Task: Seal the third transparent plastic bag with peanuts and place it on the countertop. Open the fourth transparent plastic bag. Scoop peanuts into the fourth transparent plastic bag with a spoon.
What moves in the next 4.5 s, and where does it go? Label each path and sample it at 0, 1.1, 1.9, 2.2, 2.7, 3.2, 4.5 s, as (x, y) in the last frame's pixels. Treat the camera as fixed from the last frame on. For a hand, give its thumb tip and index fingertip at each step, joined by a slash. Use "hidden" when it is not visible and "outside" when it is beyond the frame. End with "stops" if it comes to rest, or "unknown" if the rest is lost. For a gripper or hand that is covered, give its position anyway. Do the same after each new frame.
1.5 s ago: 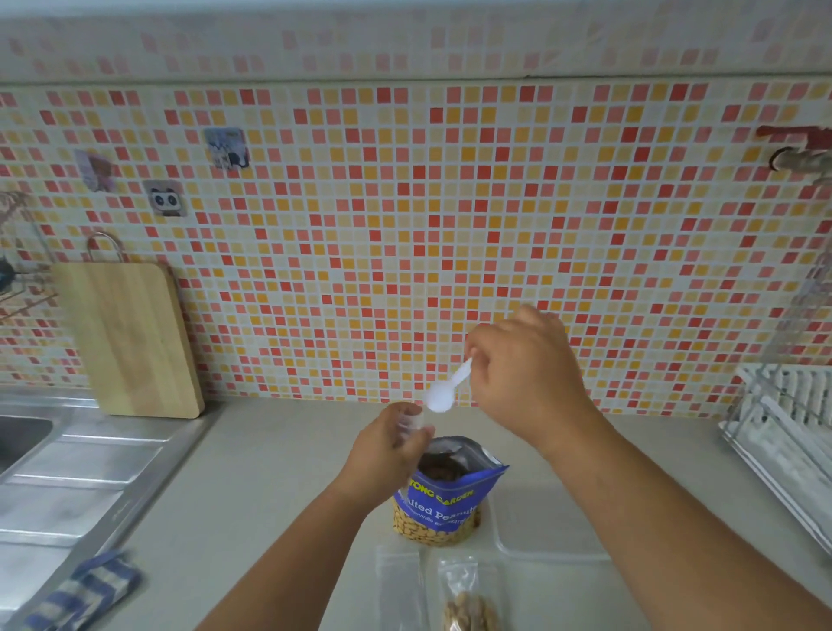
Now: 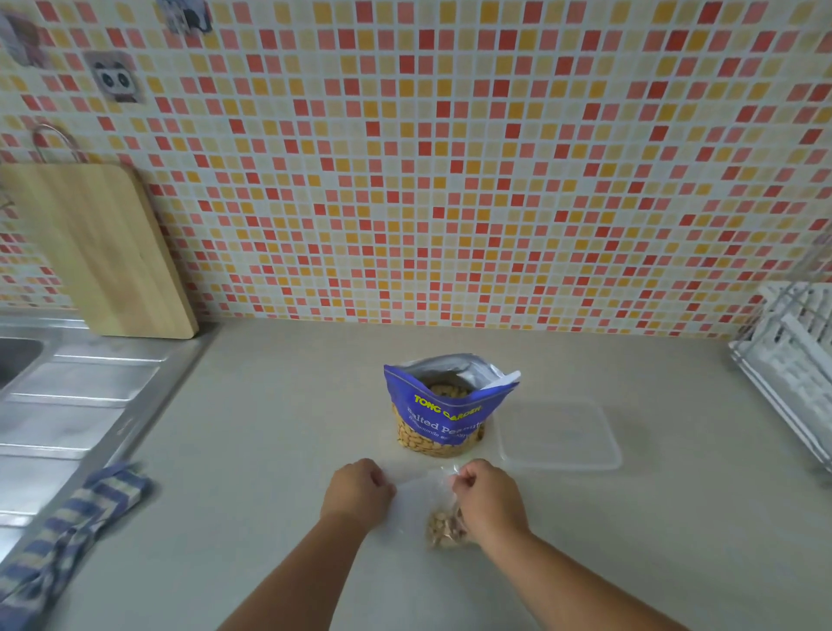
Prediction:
white plastic spoon: (504, 380) (504, 380) hidden hidden hidden hidden (482, 360)
small clear zip bag: (410, 500) (440, 409) (446, 408) (437, 402) (428, 395) (430, 390) (433, 372)
left hand: (387, 485)/(384, 486) (436, 410)/(420, 424) (471, 422)/(465, 368) (458, 414)/(454, 374) (450, 395)/(438, 364) (452, 393)/(438, 373) (450, 381)/(432, 342)
right hand: (452, 472)/(459, 473) (449, 398)/(446, 407) (476, 395)/(437, 377) (471, 376)/(443, 374) (485, 389)/(483, 379) (482, 401)/(481, 394) (536, 338)/(518, 340)

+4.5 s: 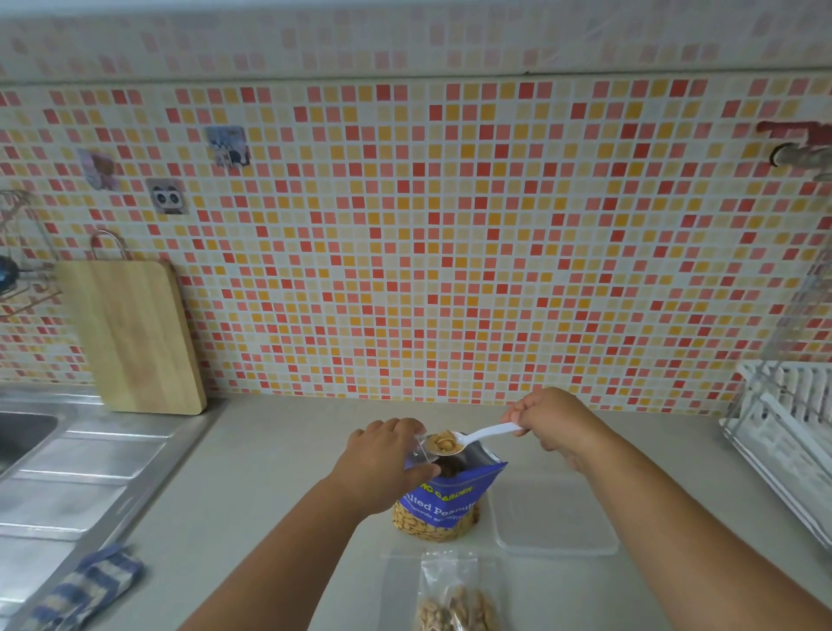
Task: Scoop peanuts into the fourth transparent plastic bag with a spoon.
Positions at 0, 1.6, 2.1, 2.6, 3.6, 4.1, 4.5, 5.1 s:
white plastic spoon: (471, 437) hidden (475, 461) (453, 467) (472, 429) (463, 411) (477, 433) (495, 462)
small clear zip bag: (424, 449) (384, 436) (406, 448) (406, 459) (434, 444) (395, 442) (415, 474) (435, 582)
left hand: (439, 458)/(424, 420) (405, 424)/(399, 415) (427, 450)/(414, 421) (427, 456)/(420, 439) (448, 451)/(432, 414) (407, 409)/(407, 398) (393, 426)/(423, 423) (392, 550)/(391, 543)

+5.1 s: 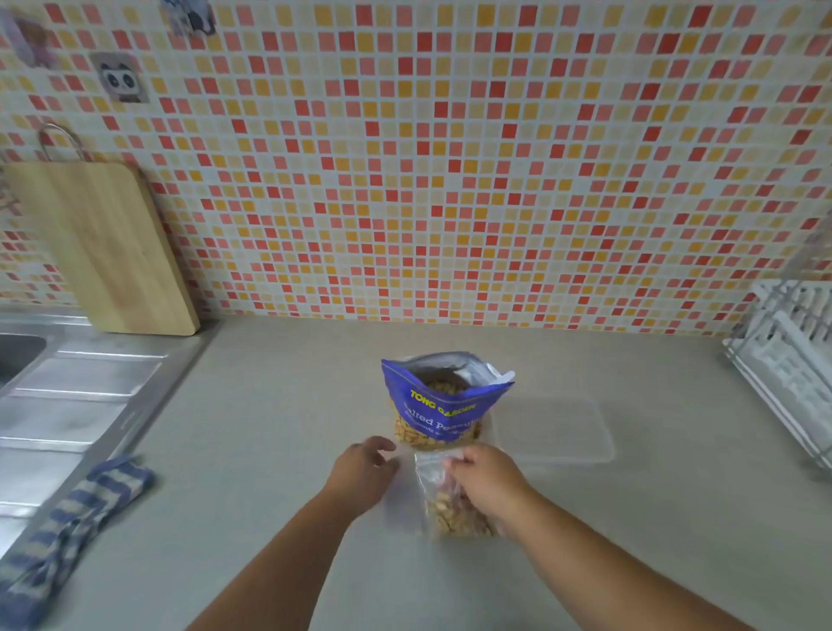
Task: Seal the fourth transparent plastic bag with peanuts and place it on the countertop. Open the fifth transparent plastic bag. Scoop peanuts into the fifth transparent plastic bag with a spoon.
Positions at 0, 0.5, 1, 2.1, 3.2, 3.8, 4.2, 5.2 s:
white plastic spoon: (502, 380) (502, 380) (502, 380) hidden hidden (458, 392) (467, 382) (478, 335)
small clear zip bag: (441, 488) (426, 505) (426, 498) stops
small clear zip bag: (400, 501) (369, 483) (417, 461) (438, 403) (427, 385) (429, 384) (394, 358) (459, 350)
left hand: (397, 460)/(395, 454) (359, 459)/(362, 453) (415, 451)/(420, 442) (455, 413)/(458, 378) (445, 396)/(442, 374) (444, 394)/(436, 373) (418, 355)/(408, 353) (469, 361)/(447, 336)
right hand: (445, 461)/(445, 479) (423, 466)/(429, 472) (430, 422)/(428, 432) (456, 373)/(428, 378) (458, 383)/(452, 369) (475, 378)/(474, 381) (516, 380)/(515, 389) (508, 311)/(501, 318)

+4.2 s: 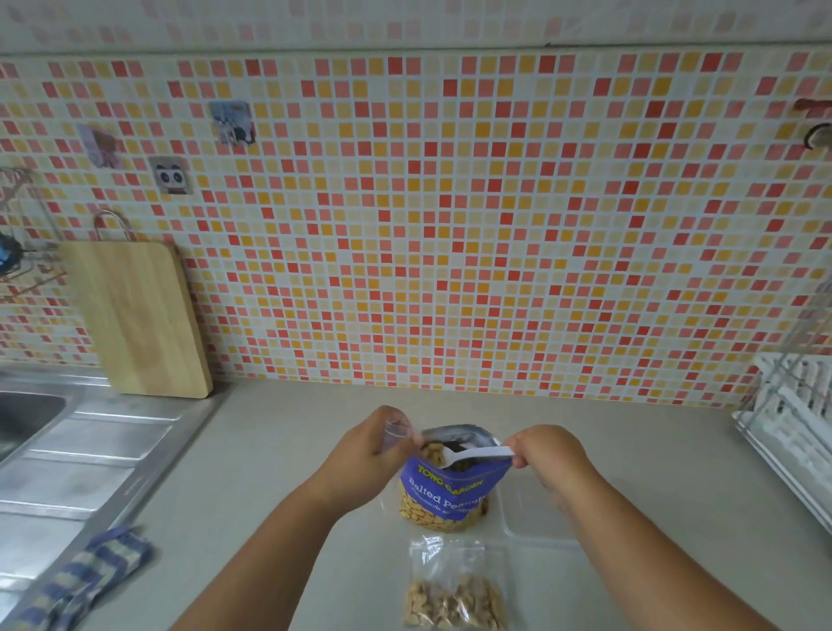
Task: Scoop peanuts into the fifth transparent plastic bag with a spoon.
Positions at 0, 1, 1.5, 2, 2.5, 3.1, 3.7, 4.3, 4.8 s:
white plastic spoon: (471, 454) (480, 409) (482, 440) (468, 464) (489, 444) (474, 413) (478, 456) hidden hidden
small clear zip bag: (397, 438) (455, 430) (421, 430) (426, 449) (407, 430) (446, 433) (408, 444) (450, 464) (457, 474)
left hand: (421, 429)/(412, 426) (471, 435)/(450, 409) (442, 425)/(426, 415) (448, 449)/(435, 437) (430, 431)/(414, 417) (465, 440)/(449, 413) (419, 414)/(420, 388) (438, 422)/(452, 422) (442, 428)/(454, 437)
right hand: (520, 454)/(519, 463) (508, 386)/(502, 391) (510, 406)/(498, 399) (479, 455)/(490, 462) (552, 445)/(545, 451) (501, 386)/(494, 400) (494, 439)/(482, 435) (455, 426)/(452, 434) (457, 425)/(454, 434)

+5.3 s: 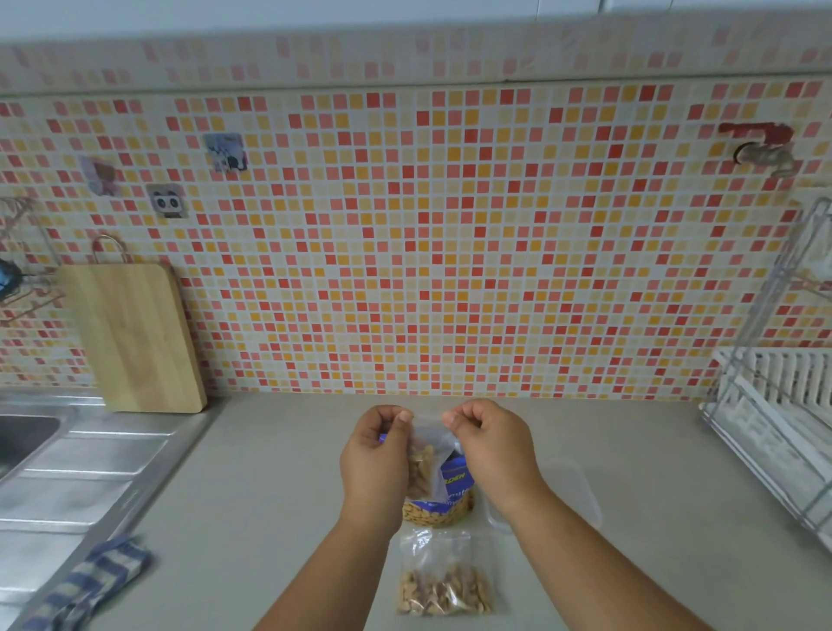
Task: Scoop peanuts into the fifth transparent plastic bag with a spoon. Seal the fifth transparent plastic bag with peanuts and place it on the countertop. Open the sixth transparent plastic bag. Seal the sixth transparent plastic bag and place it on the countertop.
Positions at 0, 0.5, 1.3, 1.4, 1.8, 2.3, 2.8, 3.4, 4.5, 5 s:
small clear zip bag: (445, 579) (445, 579) (445, 579) (445, 579) (445, 579) (445, 579) (429, 579) (432, 520) (425, 550) (418, 581)
small clear zip bag: (415, 575) (415, 575) (412, 513) (411, 505) (410, 506) (407, 514) (387, 574) (390, 587) stops
small clear zip bag: (425, 459) (369, 557) (366, 580) (366, 580) (366, 580) (366, 580) hidden hidden hidden hidden
left hand: (403, 413)/(411, 416) (351, 519)/(357, 527) (386, 484)/(397, 485) (396, 474)/(399, 483) (410, 466)/(418, 471) (393, 468)/(400, 472) (369, 532)/(379, 536) (422, 496)/(425, 508) (410, 506)/(417, 515) (403, 536)/(409, 528)
right hand: (445, 408)/(445, 421) (423, 531)/(441, 538) (417, 503)/(414, 501) (422, 495)/(412, 491) (420, 459)/(418, 471) (439, 463)/(440, 478) (437, 535)/(457, 535) (438, 511)/(434, 510) (449, 508)/(455, 518) (467, 543)/(469, 555)

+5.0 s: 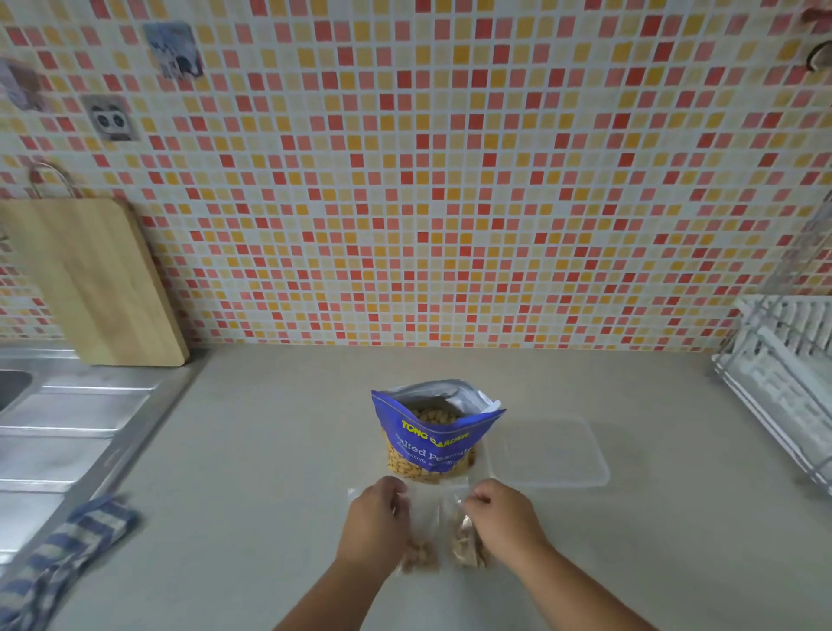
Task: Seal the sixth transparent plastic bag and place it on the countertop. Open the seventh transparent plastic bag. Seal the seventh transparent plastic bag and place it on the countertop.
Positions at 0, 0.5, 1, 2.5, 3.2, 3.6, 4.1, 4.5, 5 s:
small clear zip bag: (464, 532) (445, 493) (440, 482) hidden hidden hidden hidden hidden (409, 537)
small clear zip bag: (477, 548) (477, 548) (477, 548) (449, 525) (449, 528) (447, 532) (472, 543) (455, 547) (447, 543)
clear lidded plastic container: (547, 451) (547, 451) (547, 451) (547, 451) (547, 451) (547, 451) (547, 451) (547, 451) (527, 455)
left hand: (401, 495)/(407, 486) (429, 459)/(438, 467) (427, 453)/(439, 460) (450, 488)/(449, 497) (441, 484)/(448, 493) (432, 488)/(436, 500) (392, 496)/(388, 483) (384, 535)/(381, 503) (520, 527)/(490, 450)
right hand: (469, 501)/(471, 514) (455, 475)/(464, 468) (462, 447)/(464, 456) (457, 497)/(460, 493) (471, 489)/(480, 503) (472, 496)/(481, 511) (482, 525)/(475, 525) (469, 512)/(478, 506) (529, 492)/(522, 405)

